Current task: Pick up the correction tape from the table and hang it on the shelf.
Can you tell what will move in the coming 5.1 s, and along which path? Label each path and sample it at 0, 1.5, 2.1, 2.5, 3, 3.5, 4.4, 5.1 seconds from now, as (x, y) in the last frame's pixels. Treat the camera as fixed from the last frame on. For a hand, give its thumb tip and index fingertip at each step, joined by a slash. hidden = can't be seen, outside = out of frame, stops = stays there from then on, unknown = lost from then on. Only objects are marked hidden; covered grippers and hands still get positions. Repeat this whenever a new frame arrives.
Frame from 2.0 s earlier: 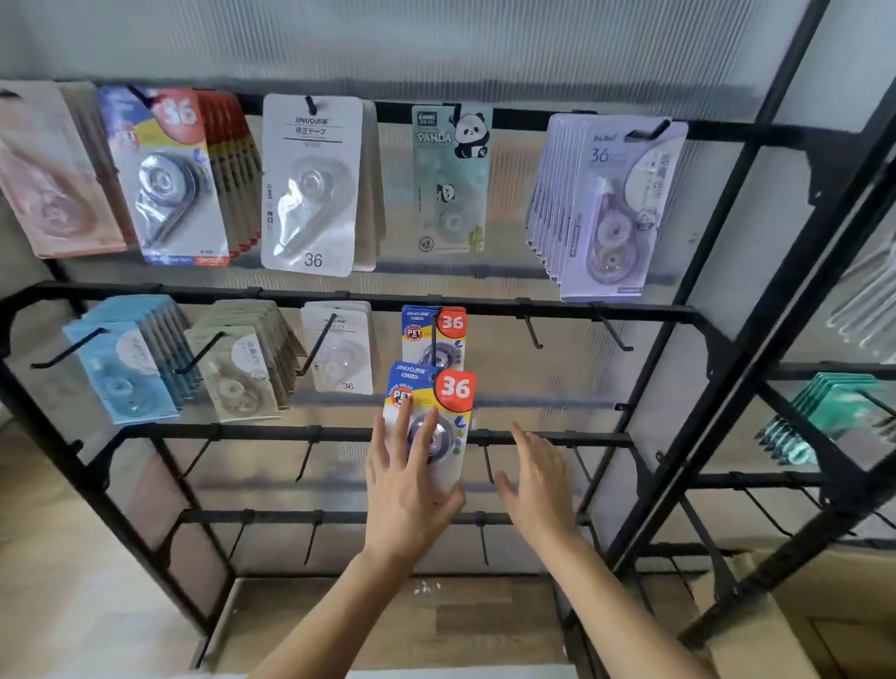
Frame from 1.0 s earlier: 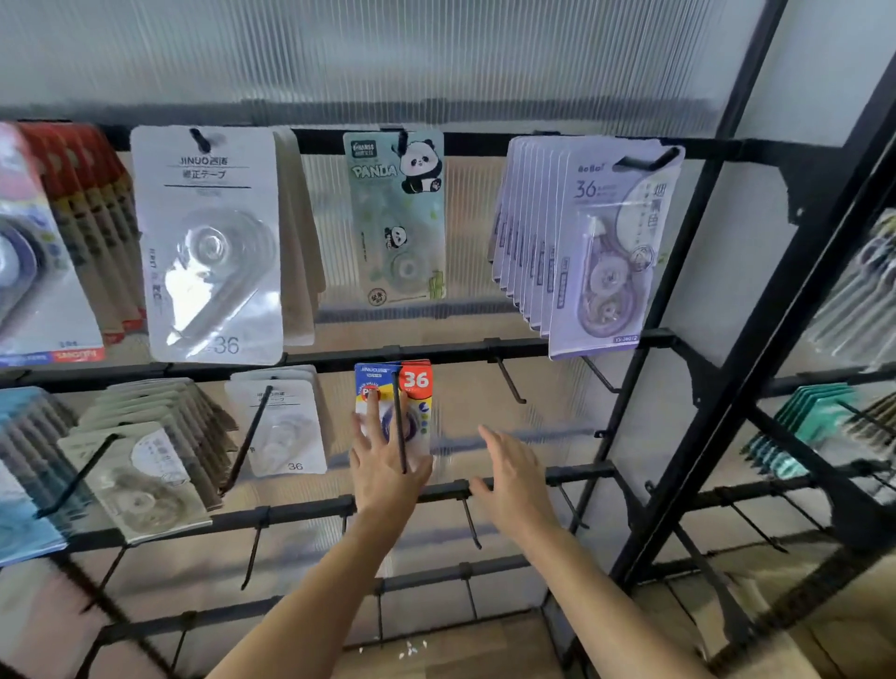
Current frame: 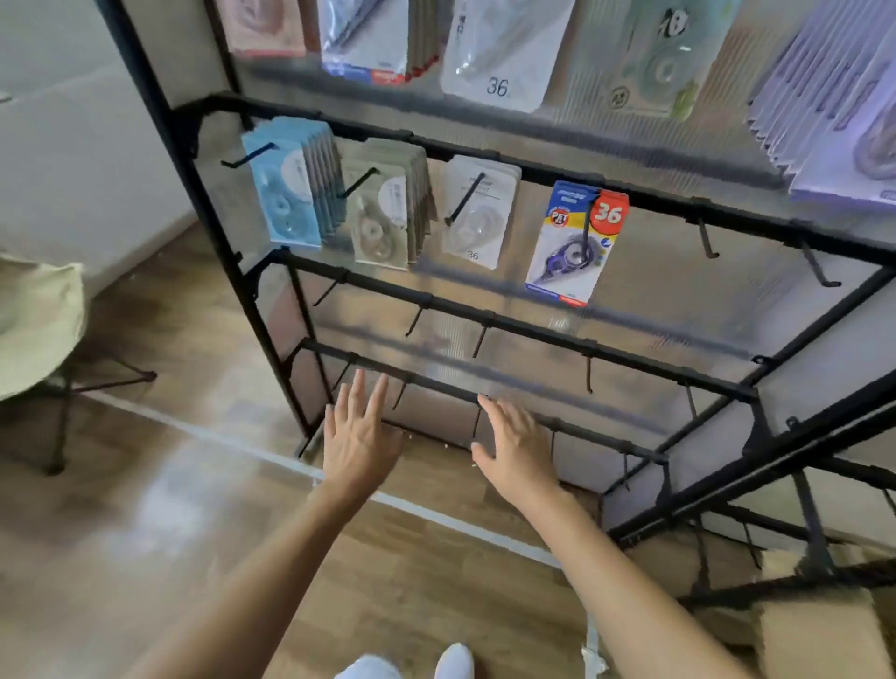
right hand: (472, 435)/(482, 387) outside unknown

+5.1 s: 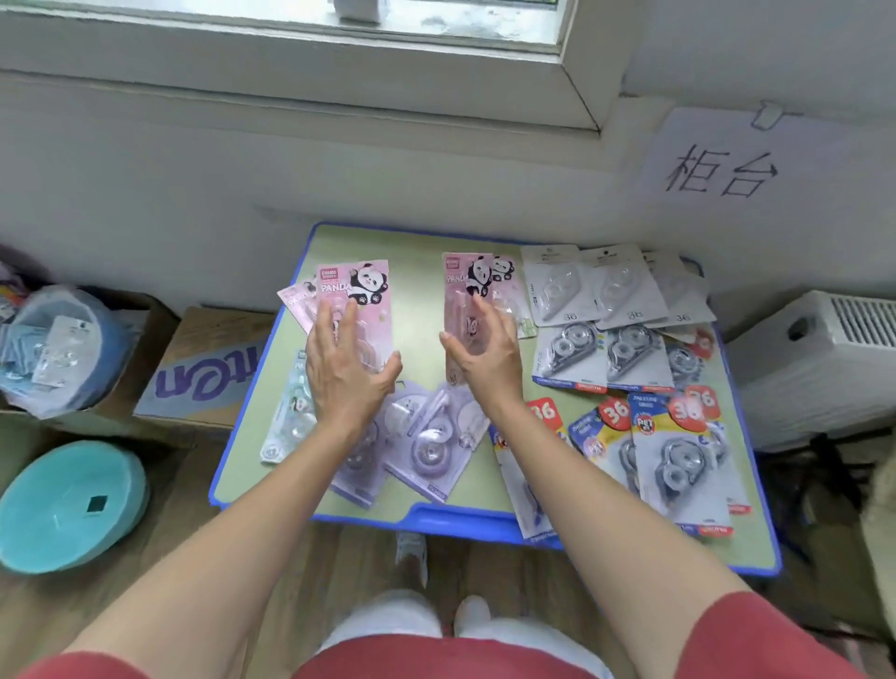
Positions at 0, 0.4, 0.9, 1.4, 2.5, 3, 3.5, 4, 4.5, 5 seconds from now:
pink panda correction tape pack: (356, 314) (427, 380) (526, 532) outside hidden hidden hidden hidden hidden hidden
pink panda correction tape pack: (469, 311) (546, 383) (643, 632) outside hidden hidden hidden hidden hidden hidden
left hand: (394, 353)/(349, 303) (459, 423)/(422, 359) (533, 580)/(531, 487) outside unknown
right hand: (442, 333)/(474, 296) (516, 418)/(555, 379) (597, 647)/(650, 629) outside unknown

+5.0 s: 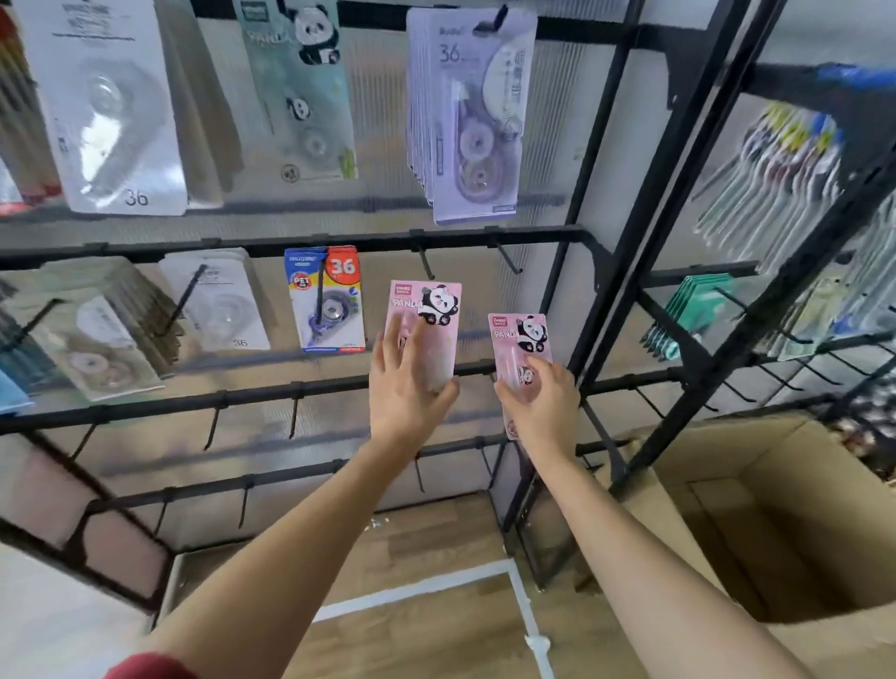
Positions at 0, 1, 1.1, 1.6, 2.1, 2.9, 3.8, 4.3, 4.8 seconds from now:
pink panda correction tape pack: (423, 335) (433, 291) (429, 288) (416, 256) (424, 252) (424, 252) hidden hidden hidden
pink panda correction tape pack: (522, 368) (512, 338) (512, 338) (502, 328) (484, 321) (439, 311) (424, 281) stops
left hand: (455, 379)/(422, 317) (456, 365)/(437, 309) (454, 360)/(437, 308) (435, 315)/(419, 263) (416, 333)/(398, 282) (383, 360)/(361, 309) (380, 361)/(366, 317) (360, 490)/(337, 444) outside
right hand: (497, 382)/(522, 359) (491, 350)/(513, 331) (490, 350)/(513, 331) (482, 341)/(504, 321) (465, 339)/(486, 317) (419, 346)/(440, 310) (412, 337)/(427, 289) (390, 475)/(400, 415) outside/(223, 659)

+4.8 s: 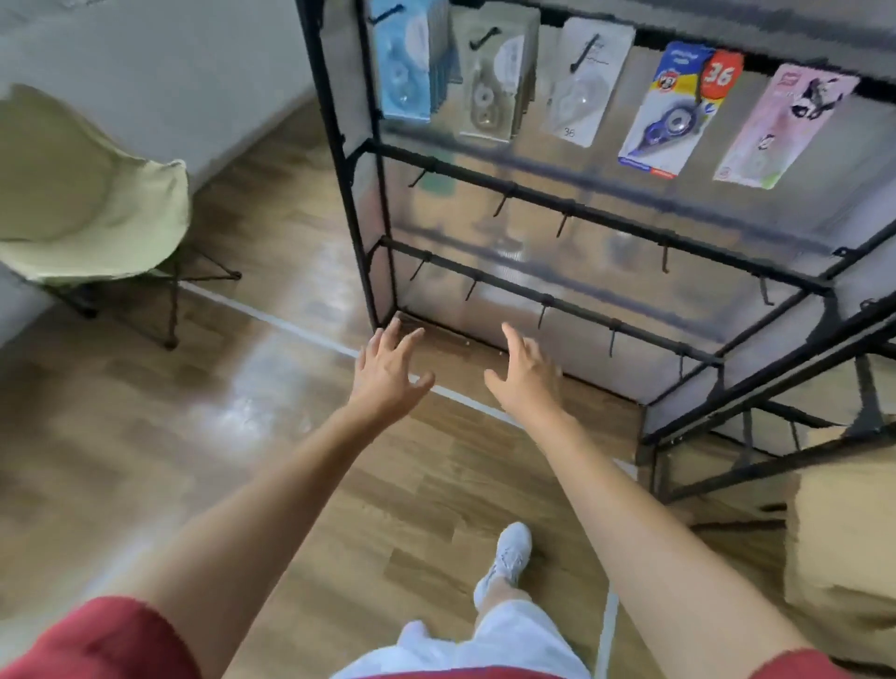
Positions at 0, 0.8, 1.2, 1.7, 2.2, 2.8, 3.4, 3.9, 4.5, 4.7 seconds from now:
left hand: (430, 371)/(419, 325) outside outside outside outside outside outside outside outside outside
right hand: (487, 367)/(506, 321) (63, 600)/(34, 534) outside outside outside outside outside outside outside outside

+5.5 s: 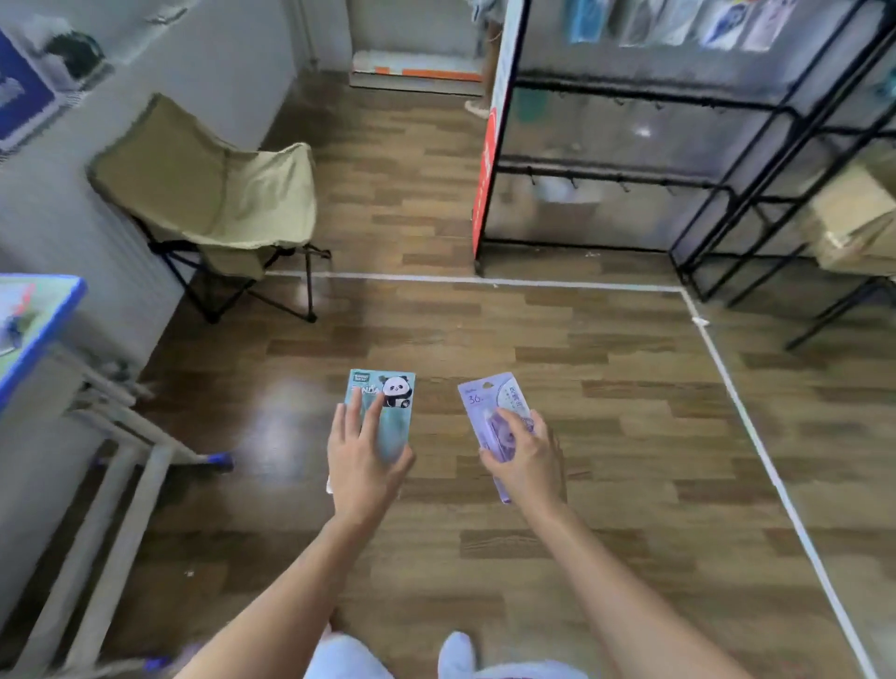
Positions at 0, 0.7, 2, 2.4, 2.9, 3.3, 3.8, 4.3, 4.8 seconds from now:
teal panda correction tape pack: (378, 417) (558, 275) (652, 114) (651, 93) (666, 69) (712, 31) outside outside outside
purple correction tape pack: (497, 423) (656, 315) (709, 147) (707, 115) (720, 81) (749, 45) outside outside outside
left hand: (410, 445)/(383, 400) (574, 297)/(567, 256) (664, 127)/(658, 98) (663, 105)/(657, 79) (679, 85)/(673, 56) (727, 47)/(719, 19) (795, 9)/outside outside outside
right hand: (481, 448)/(494, 412) (641, 320)/(665, 301) (704, 146)/(720, 131) (702, 112)/(720, 97) (714, 83)/(731, 63) (744, 53)/(765, 28) outside outside outside

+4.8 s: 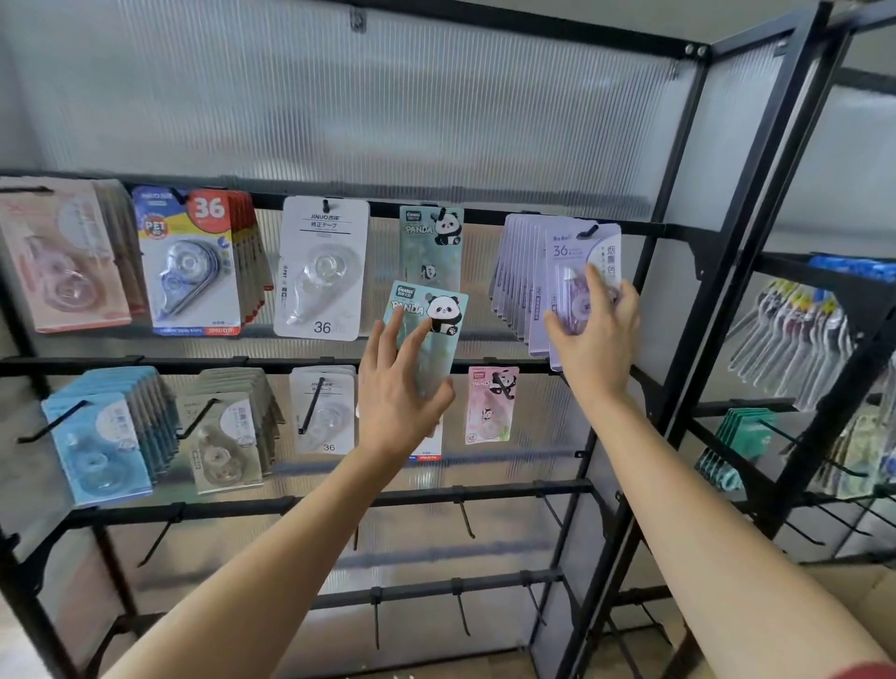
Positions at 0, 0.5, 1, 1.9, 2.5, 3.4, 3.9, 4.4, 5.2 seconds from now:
teal panda correction tape pack: (420, 340) (411, 311) (435, 259) (430, 258) (431, 266) (435, 267) (435, 267) hidden hidden
left hand: (449, 376)/(429, 319) (445, 342)/(423, 283) (467, 277)/(447, 227) (460, 287)/(443, 233) (461, 287)/(443, 236) (443, 370)/(432, 305) (295, 589)/(267, 519) outside unknown
right hand: (548, 309)/(590, 267) (532, 323)/(586, 268) (534, 336)/(575, 281) (532, 326)/(570, 274) (537, 323)/(570, 273) (500, 385)/(537, 331) (343, 572)/(362, 495) outside unknown

